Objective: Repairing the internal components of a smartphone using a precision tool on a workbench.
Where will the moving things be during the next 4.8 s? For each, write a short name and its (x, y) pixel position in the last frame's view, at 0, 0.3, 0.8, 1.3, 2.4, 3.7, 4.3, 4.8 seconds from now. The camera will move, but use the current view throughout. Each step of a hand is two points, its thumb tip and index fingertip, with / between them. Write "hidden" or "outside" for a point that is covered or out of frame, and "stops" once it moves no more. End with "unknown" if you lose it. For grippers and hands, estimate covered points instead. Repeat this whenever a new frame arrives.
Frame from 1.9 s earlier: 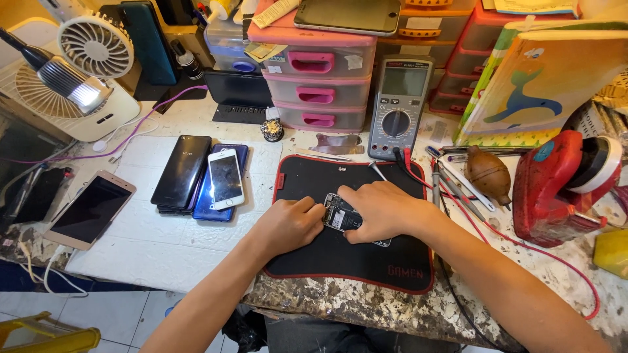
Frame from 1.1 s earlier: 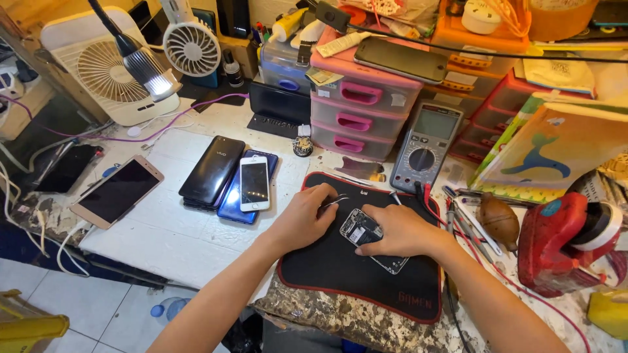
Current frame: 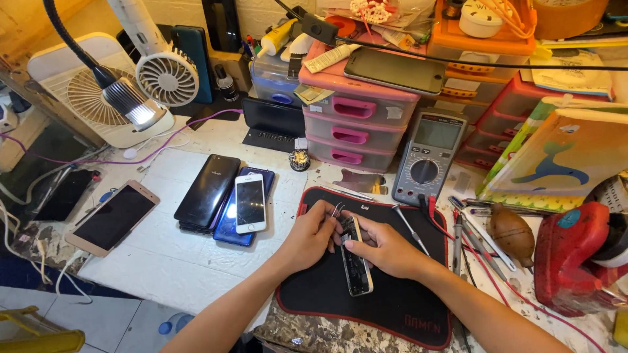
curved metal tweezers: (335, 211) (334, 211) (333, 214) (320, 203) (299, 193) (309, 199) (314, 206) (318, 235)
left hand: (331, 218)/(340, 218) (331, 217)/(340, 219) (331, 219)/(340, 222) (319, 209)/(328, 206) (298, 197)/(308, 195) (305, 205)/(313, 198) (310, 209)/(315, 203) (322, 238)/(321, 239)
right hand: (348, 244)/(344, 212) (347, 244)/(343, 212) (349, 245)/(346, 212) (349, 244)/(338, 222) (351, 231)/(339, 223) (340, 266)/(336, 236) (343, 266)/(339, 240) (345, 265)/(338, 221)

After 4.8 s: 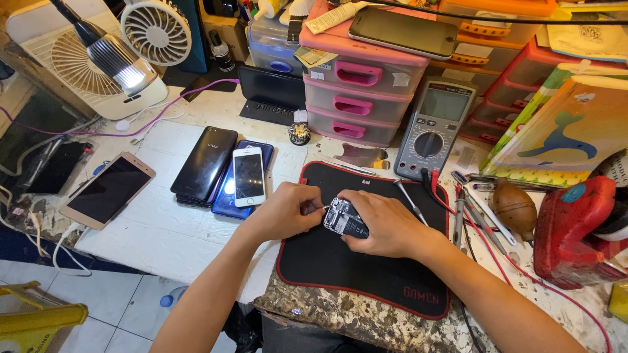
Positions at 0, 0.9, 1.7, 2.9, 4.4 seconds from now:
opened smartphone with exposed internals: (353, 222) (354, 223) (354, 226) (354, 226) (363, 240)
curved metal tweezers: (318, 210) (318, 206) (315, 189) (317, 207) (305, 175)
left hand: (322, 213)/(321, 214) (326, 207)/(321, 209) (318, 191)/(318, 193) (324, 208)/(321, 210) (304, 178)/(310, 172)
right hand: (346, 239)/(339, 195) (345, 239)/(340, 197) (344, 239)/(343, 206) (345, 239)/(343, 205) (362, 243)/(388, 234)

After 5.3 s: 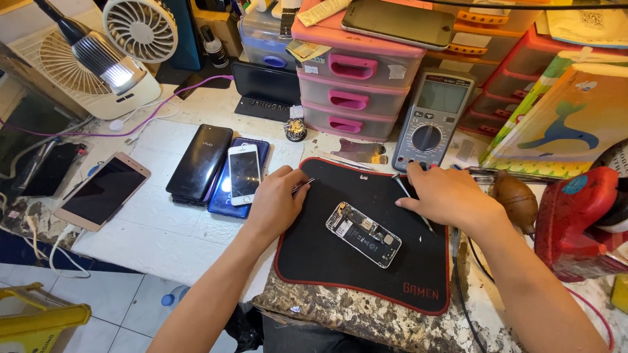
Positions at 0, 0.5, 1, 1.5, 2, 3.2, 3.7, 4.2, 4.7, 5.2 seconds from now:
silver precision screwdriver: (411, 199) (406, 192) (385, 164) (388, 168) (391, 166) (335, 155) (339, 160) (382, 191) (387, 191) (379, 194)
right hand: (405, 202)/(417, 183) (410, 201)/(395, 160) (382, 173)/(377, 142) (383, 181)/(381, 156) (383, 177)/(386, 154) (342, 156)/(359, 140) (344, 160)/(362, 143) (384, 193)/(409, 171) (381, 196)/(405, 177) (373, 200)/(393, 180)

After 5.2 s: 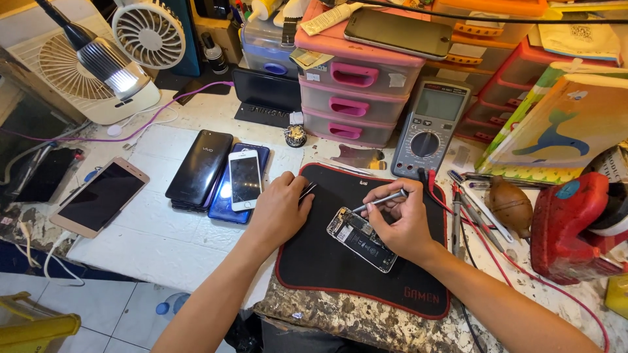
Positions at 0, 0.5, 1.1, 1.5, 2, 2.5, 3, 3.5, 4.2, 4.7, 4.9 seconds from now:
silver precision screwdriver: (379, 201) (377, 202) (376, 201) (376, 201) (378, 200) (378, 200) (377, 200) (352, 193) (345, 199) (348, 193) (342, 196)
right hand: (371, 206)/(391, 187) (370, 207)/(387, 188) (370, 207)/(388, 188) (371, 205)/(388, 187) (370, 204)/(387, 187) (370, 204)/(387, 187) (370, 205)/(386, 187) (347, 202)/(342, 181) (344, 209)/(335, 192) (341, 204)/(340, 186) (336, 209)/(332, 184)

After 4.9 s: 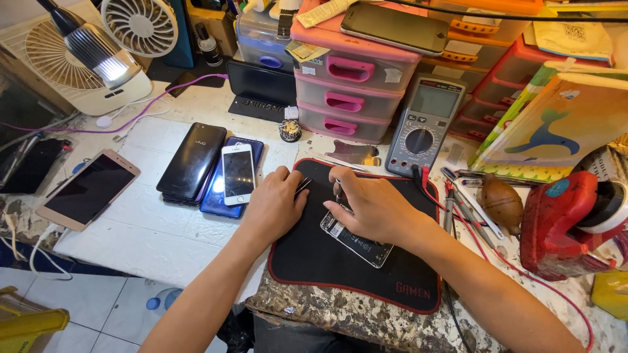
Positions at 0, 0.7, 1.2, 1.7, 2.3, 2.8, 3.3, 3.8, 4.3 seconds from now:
curved metal tweezers: (302, 184) (303, 186) (304, 186) (310, 186) (319, 185) (318, 185) (311, 181) stops
silver precision screwdriver: (338, 191) (372, 192) (384, 205) (383, 206) (384, 206) (384, 207) (382, 207) (381, 207) (380, 216)
left hand: (304, 193)/(299, 185) (305, 193)/(300, 185) (307, 193)/(302, 184) (320, 210)/(330, 212) (320, 208)/(337, 216) (321, 210)/(339, 215) (319, 203)/(332, 214) (319, 202)/(333, 211) (342, 224)/(343, 215)
right hand: (331, 205)/(329, 179) (358, 193)/(379, 177) (371, 205)/(393, 197) (370, 204)/(392, 197) (371, 205)/(392, 199) (370, 205)/(391, 199) (369, 205)/(390, 199) (367, 207)/(388, 199) (362, 217)/(387, 208)

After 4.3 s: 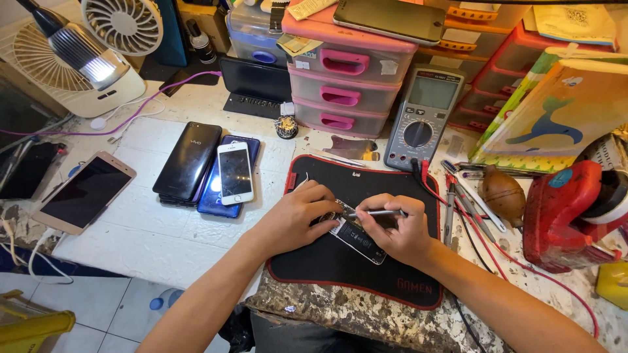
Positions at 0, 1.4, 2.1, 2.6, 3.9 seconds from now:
silver precision screwdriver: (378, 213) (385, 214) (384, 218) (381, 218) (371, 199)
left hand: (338, 221)/(339, 213) (340, 219)/(342, 215) (341, 214)/(347, 213) (341, 215)/(346, 213) (300, 175)/(305, 178)
right hand: (359, 214)/(384, 204) (367, 215)/(398, 208) (367, 219)/(398, 211) (365, 218)/(395, 212) (355, 198)/(379, 186)

